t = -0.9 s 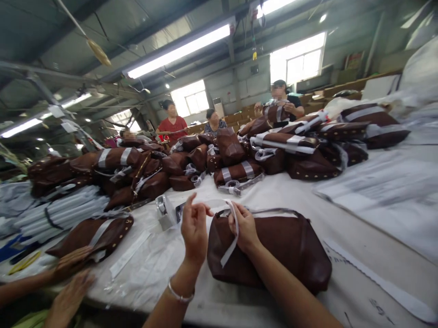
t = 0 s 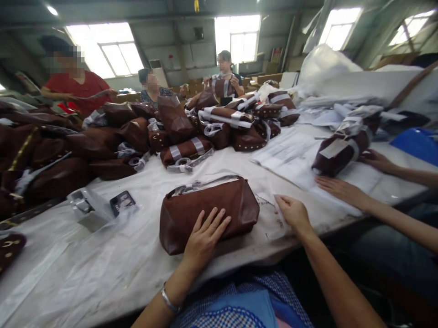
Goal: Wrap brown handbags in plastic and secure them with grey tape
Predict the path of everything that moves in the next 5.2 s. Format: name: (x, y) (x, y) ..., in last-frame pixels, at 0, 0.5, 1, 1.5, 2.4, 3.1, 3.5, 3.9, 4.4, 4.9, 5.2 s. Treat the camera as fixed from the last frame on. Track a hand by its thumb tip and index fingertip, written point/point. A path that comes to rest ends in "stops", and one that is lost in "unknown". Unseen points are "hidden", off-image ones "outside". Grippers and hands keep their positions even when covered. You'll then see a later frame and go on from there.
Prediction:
brown leather handbag: (209, 214) (206, 213) (206, 215) (213, 210) (210, 206) (189, 185) (192, 185) (192, 184) (193, 186) (194, 187) (197, 194)
translucent plastic wrapping strip: (277, 211) (266, 219) (271, 228) hidden hidden (244, 197) (221, 220) (223, 239) (200, 244) (191, 254) (226, 242)
left hand: (213, 232)/(230, 218) (212, 230)/(228, 217) (212, 230)/(228, 217) (212, 230)/(222, 217) (210, 230)/(218, 216) (184, 199)/(174, 175) (186, 200)/(179, 176) (185, 200)/(180, 175) (186, 202)/(186, 177) (187, 202)/(186, 178) (191, 212)/(197, 187)
right hand: (276, 195)/(273, 197) (268, 223)/(264, 207) (247, 232)/(246, 222) (239, 227)/(241, 219) (238, 221)/(235, 219) (253, 222)/(247, 212) (222, 253)/(217, 236) (202, 218)/(201, 205) (207, 222)/(207, 218) (200, 227)/(199, 224) (225, 214)/(225, 215)

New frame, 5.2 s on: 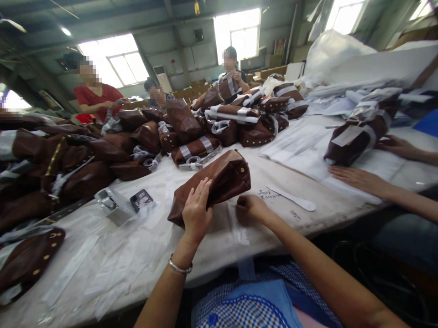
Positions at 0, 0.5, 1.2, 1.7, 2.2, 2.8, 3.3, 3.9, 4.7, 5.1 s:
brown leather handbag: (211, 187) (216, 196) (218, 202) (215, 202) (215, 202) (217, 202) (220, 202) stops
translucent plastic wrapping strip: (240, 233) (255, 238) (248, 229) (246, 229) (244, 228) (219, 165) (233, 172) (245, 192) (248, 199) (246, 202)
left hand: (206, 203)/(211, 180) (218, 215)/(228, 200) (231, 221)/(238, 210) (232, 218)/(237, 207) (232, 219)/(236, 208) (232, 221)/(238, 208) (230, 219)/(238, 208) (232, 217)/(240, 204) (242, 217)/(249, 208) (242, 219)/(249, 209)
right hand: (238, 206)/(238, 208) (253, 207)/(247, 201) (227, 174)/(232, 176) (226, 176)/(228, 171) (229, 173)/(230, 174) (225, 166)/(225, 161) (239, 177)/(236, 176) (260, 209)/(250, 206) (267, 224)/(261, 224) (265, 246)/(257, 235)

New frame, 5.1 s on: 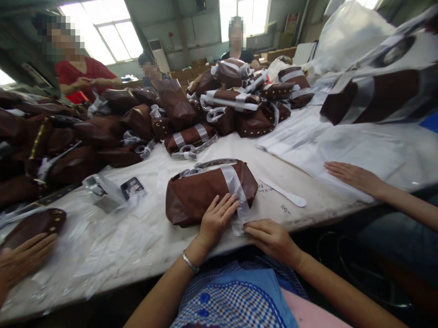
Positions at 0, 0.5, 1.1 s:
right hand: (251, 239)/(245, 229) (254, 231)/(248, 232) (248, 213)/(240, 214)

